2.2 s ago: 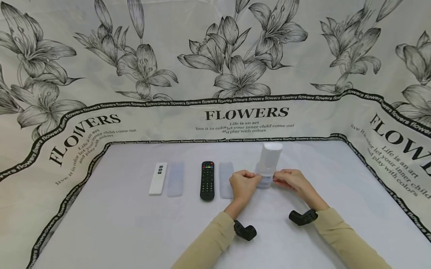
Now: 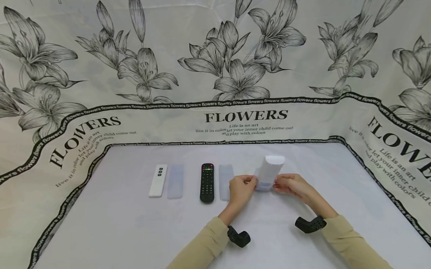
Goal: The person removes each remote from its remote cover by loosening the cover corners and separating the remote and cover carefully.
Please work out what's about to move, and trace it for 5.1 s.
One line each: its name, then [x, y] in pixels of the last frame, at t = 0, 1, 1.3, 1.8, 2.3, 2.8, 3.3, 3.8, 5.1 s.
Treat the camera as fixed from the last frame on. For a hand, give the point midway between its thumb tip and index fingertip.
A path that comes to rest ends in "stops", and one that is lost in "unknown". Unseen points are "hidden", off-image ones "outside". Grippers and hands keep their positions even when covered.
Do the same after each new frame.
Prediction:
large white remote with colored buttons: [269, 171] [267, 176] [266, 174] [268, 190] [262, 186] [261, 182] [259, 184] [262, 187] [261, 188]
large translucent remote cover: [264, 182] [263, 183] [263, 182] [261, 168] [259, 164] [262, 162] [261, 164] [264, 167] [265, 167]
left hand: [263, 177] [262, 180] [262, 177] [260, 168] [258, 165] [264, 172] [263, 175] [267, 177] [268, 179]
right hand: [279, 180] [279, 182] [279, 178] [277, 169] [274, 169] [275, 167] [278, 159] [276, 155] [275, 152]

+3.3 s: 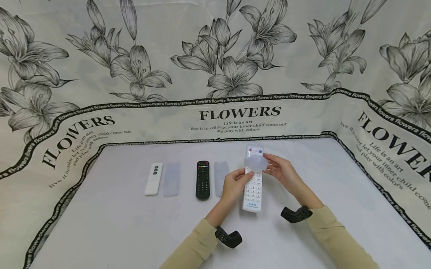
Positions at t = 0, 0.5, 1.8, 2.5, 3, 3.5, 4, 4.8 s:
right hand: [272, 155] [269, 151] [269, 148] [259, 152] [259, 149] [258, 144] [258, 143] [260, 147]

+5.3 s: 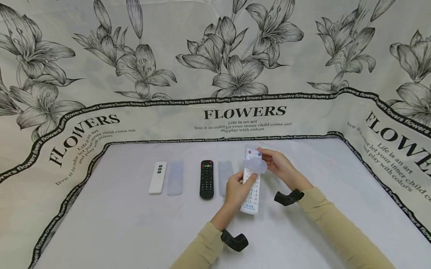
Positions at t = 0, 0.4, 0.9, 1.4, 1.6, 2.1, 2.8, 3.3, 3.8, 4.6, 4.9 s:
large white remote with colored buttons: [252, 182] [253, 179] [255, 181] [257, 183] [253, 182] [254, 185] [256, 183] [262, 187] [260, 182] [255, 180] [254, 180]
large translucent remote cover: [255, 161] [257, 159] [258, 160] [259, 160] [256, 160] [261, 165] [262, 161] [267, 161] [265, 155] [256, 150] [255, 150]
left hand: [260, 172] [264, 174] [266, 177] [267, 177] [264, 175] [264, 175] [265, 177] [270, 182] [269, 175] [264, 172] [264, 172]
right hand: [264, 149] [265, 146] [266, 145] [264, 144] [263, 146] [258, 151] [260, 143] [267, 139] [270, 135] [267, 142] [265, 142]

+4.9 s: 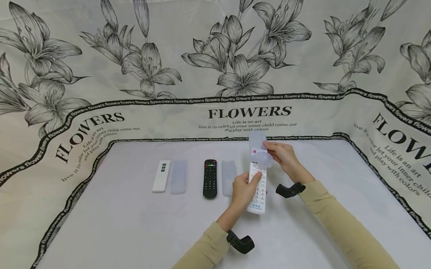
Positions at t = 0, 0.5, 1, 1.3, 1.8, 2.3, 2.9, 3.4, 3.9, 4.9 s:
large white remote with colored buttons: [258, 181] [259, 182] [259, 184] [258, 185] [257, 186] [255, 183] [256, 184] [257, 185] [256, 184] [264, 190]
large translucent remote cover: [259, 150] [260, 151] [263, 152] [263, 154] [262, 153] [259, 150] [259, 151] [259, 150] [258, 147] [267, 142]
left hand: [268, 173] [269, 175] [268, 176] [269, 177] [267, 179] [264, 175] [265, 177] [266, 178] [265, 178] [269, 184]
right hand: [269, 142] [271, 143] [264, 145] [260, 150] [260, 146] [266, 148] [267, 147] [266, 148] [266, 144] [275, 139]

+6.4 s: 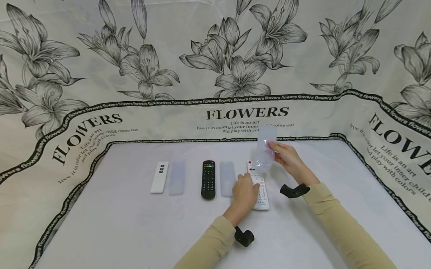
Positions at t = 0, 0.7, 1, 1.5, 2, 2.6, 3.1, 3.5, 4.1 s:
large translucent remote cover: [265, 149] [263, 147] [262, 148] [261, 147] [258, 150] [258, 151] [260, 145] [266, 159] [283, 180]
left hand: [260, 180] [262, 161] [262, 161] [259, 162] [257, 164] [255, 164] [260, 164] [266, 174] [280, 192]
right hand: [275, 142] [273, 141] [271, 140] [270, 140] [269, 140] [269, 139] [273, 134] [272, 145] [289, 164]

